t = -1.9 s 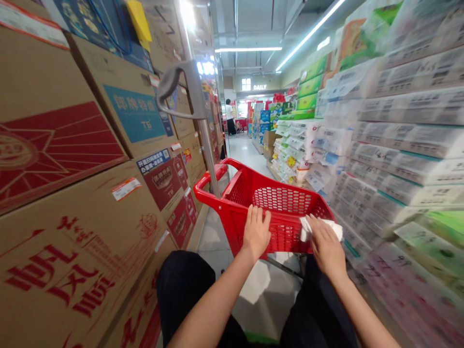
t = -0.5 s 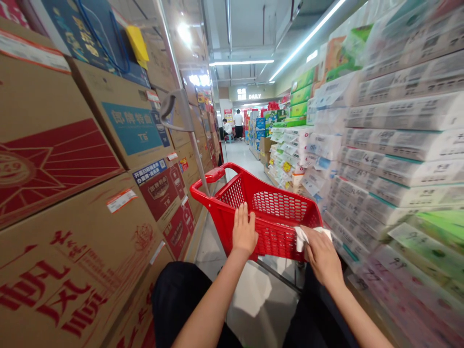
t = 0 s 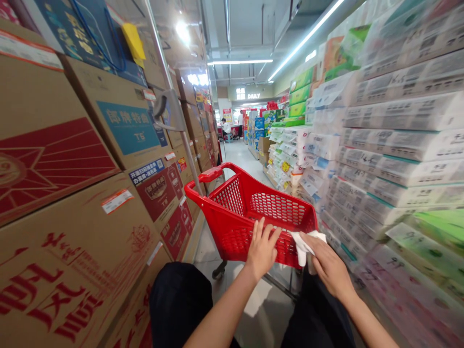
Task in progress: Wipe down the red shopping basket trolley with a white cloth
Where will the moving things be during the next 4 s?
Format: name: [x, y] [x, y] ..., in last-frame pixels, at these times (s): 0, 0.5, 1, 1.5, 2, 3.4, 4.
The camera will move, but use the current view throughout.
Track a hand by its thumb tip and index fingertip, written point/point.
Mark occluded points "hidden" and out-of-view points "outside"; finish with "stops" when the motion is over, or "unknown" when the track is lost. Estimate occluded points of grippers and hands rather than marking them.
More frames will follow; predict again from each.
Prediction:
red shopping basket trolley: [255, 215] [251, 215] [246, 211] [246, 210] [245, 210] [242, 214] [243, 215]
white cloth: [307, 245] [297, 251] [281, 245] [278, 249] [275, 248] [280, 239] [275, 243]
left hand: [271, 247]/[281, 228] [264, 244]/[268, 231] [263, 237]/[262, 231] [262, 239]/[265, 229] [257, 240]/[265, 229] [229, 233]/[238, 222] [263, 253]/[258, 237]
right hand: [312, 255]/[302, 236] [300, 255]/[291, 242] [286, 255]/[273, 240] [283, 258]/[270, 241] [278, 260]/[266, 243] [284, 250]/[273, 236] [283, 250]/[270, 237]

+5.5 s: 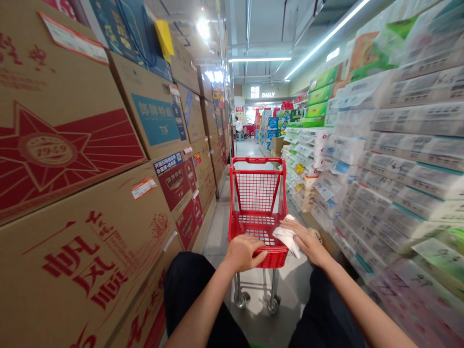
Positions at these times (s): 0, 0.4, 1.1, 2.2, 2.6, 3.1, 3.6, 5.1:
red shopping basket trolley: [257, 214] [258, 213] [266, 208] [265, 210] [266, 209] [271, 211] [273, 213] [278, 214]
white cloth: [288, 234] [279, 243] [280, 225] [278, 226] [281, 222] [291, 214] [296, 213] [283, 227]
left hand: [266, 253]/[266, 250] [255, 242]/[261, 237] [267, 244]/[259, 220] [267, 243]/[261, 220] [265, 241]/[256, 217] [259, 239]/[259, 224] stops
right hand: [294, 237]/[281, 228] [283, 252]/[273, 241] [285, 231]/[275, 217] [284, 229]/[273, 218] [283, 226]/[275, 216] [296, 221]/[285, 208] [303, 220]/[292, 207] [292, 234]/[280, 219]

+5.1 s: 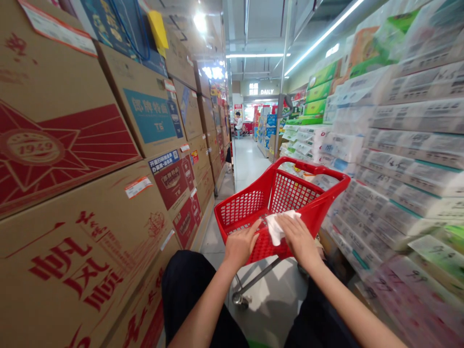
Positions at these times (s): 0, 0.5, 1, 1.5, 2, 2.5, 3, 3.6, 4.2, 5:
red shopping basket trolley: [276, 212] [276, 212] [278, 211] [278, 212] [273, 211] [262, 209] [257, 206] [261, 208] [264, 205] [265, 203]
white cloth: [281, 225] [291, 220] [293, 216] [290, 220] [293, 213] [282, 215] [274, 223] [265, 237] [280, 231] [284, 233]
left hand: [257, 236]/[259, 221] [259, 235]/[257, 217] [262, 236]/[259, 216] [264, 237]/[261, 215] [259, 235]/[256, 215] [259, 236]/[255, 214] [266, 246]/[268, 223] [262, 253]/[259, 225] [254, 238]/[253, 220] [266, 239]/[270, 231]
right hand: [290, 232]/[277, 217] [289, 228]/[284, 214] [293, 223]/[285, 214] [296, 230]/[285, 217] [293, 222]/[283, 210] [286, 222]/[276, 210] [274, 230]/[264, 221] [271, 246]/[259, 236] [281, 242]/[270, 230] [283, 245]/[273, 229]

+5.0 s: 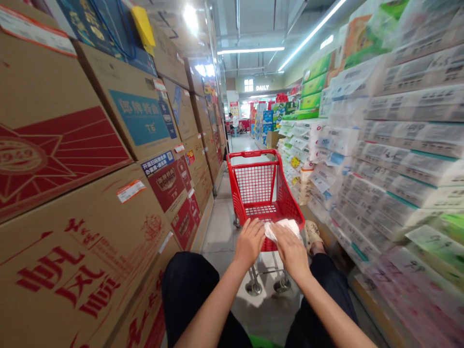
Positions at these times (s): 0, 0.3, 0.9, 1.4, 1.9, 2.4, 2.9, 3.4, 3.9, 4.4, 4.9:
white cloth: [281, 230] [300, 224] [301, 227] [287, 234] [299, 233] [305, 230] [308, 233] [315, 230] [309, 226] [299, 222] [313, 219]
left hand: [264, 236]/[268, 229] [266, 239]/[270, 231] [268, 242]/[266, 223] [276, 243]/[274, 221] [281, 244]/[279, 222] [267, 229]/[268, 214] [268, 225]/[271, 209] [275, 227]/[278, 211] [268, 231]/[276, 213] [266, 228]/[271, 209] [265, 228]/[269, 211]
right hand: [281, 242]/[271, 226] [302, 235]/[294, 220] [303, 239]/[295, 223] [288, 248]/[278, 232] [295, 244]/[288, 228] [307, 244]/[298, 229] [299, 248]/[298, 229] [304, 241]/[305, 223] [295, 237]/[296, 218] [282, 232]/[286, 213] [300, 228]/[302, 211]

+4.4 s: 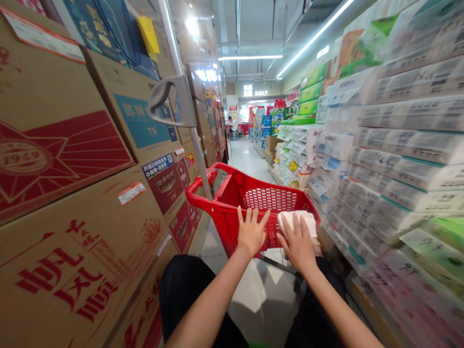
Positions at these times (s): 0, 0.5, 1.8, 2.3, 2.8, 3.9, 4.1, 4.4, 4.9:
white cloth: [297, 225] [311, 222] [289, 223] [283, 222] [310, 224] [261, 217] [281, 219] [262, 216] [260, 213]
left hand: [265, 231]/[270, 211] [264, 231]/[268, 213] [264, 234]/[270, 211] [268, 236]/[275, 213] [268, 237]/[274, 213] [237, 223]/[242, 202] [237, 223]/[243, 202] [242, 224]/[247, 202] [242, 220]/[249, 202]
right hand: [281, 235]/[284, 216] [298, 231]/[300, 214] [279, 237]/[279, 216] [273, 237]/[273, 217] [291, 234]/[296, 215] [254, 230]/[251, 210] [268, 231]/[269, 211] [249, 230]/[248, 207] [250, 230]/[247, 206]

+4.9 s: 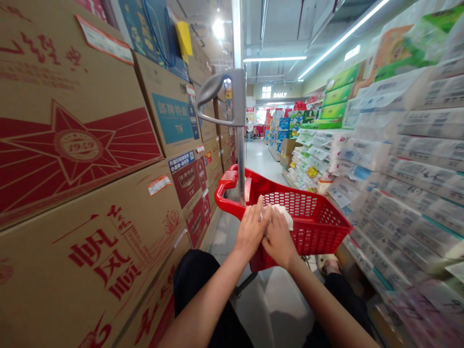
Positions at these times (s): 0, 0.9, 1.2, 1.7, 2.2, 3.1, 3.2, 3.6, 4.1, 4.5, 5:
red shopping basket trolley: [283, 217] [285, 217] [284, 217] [287, 218] [287, 220] [274, 214] [274, 214] [273, 212] [267, 213] [258, 214] [257, 214]
white cloth: [280, 217] [279, 220] [267, 214] [268, 215] [307, 229] [298, 226] [299, 228] [327, 234] [321, 243] [313, 247] [311, 249]
left hand: [261, 223]/[270, 205] [246, 219]/[254, 204] [243, 219]/[250, 202] [246, 221]/[251, 201] [248, 224]/[253, 203] [270, 230]/[273, 214] [274, 233]/[278, 216] [271, 232]/[278, 216] [268, 231]/[270, 216] [284, 251]/[289, 236] [285, 251]/[290, 238]
right hand: [268, 234]/[266, 209] [278, 227]/[269, 209] [260, 221]/[252, 203] [261, 224]/[252, 206] [301, 237]/[291, 220] [300, 240]/[287, 222] [299, 238]/[286, 221] [329, 244]/[320, 226] [327, 256]/[319, 237] [323, 256]/[311, 239] [320, 264]/[310, 245]

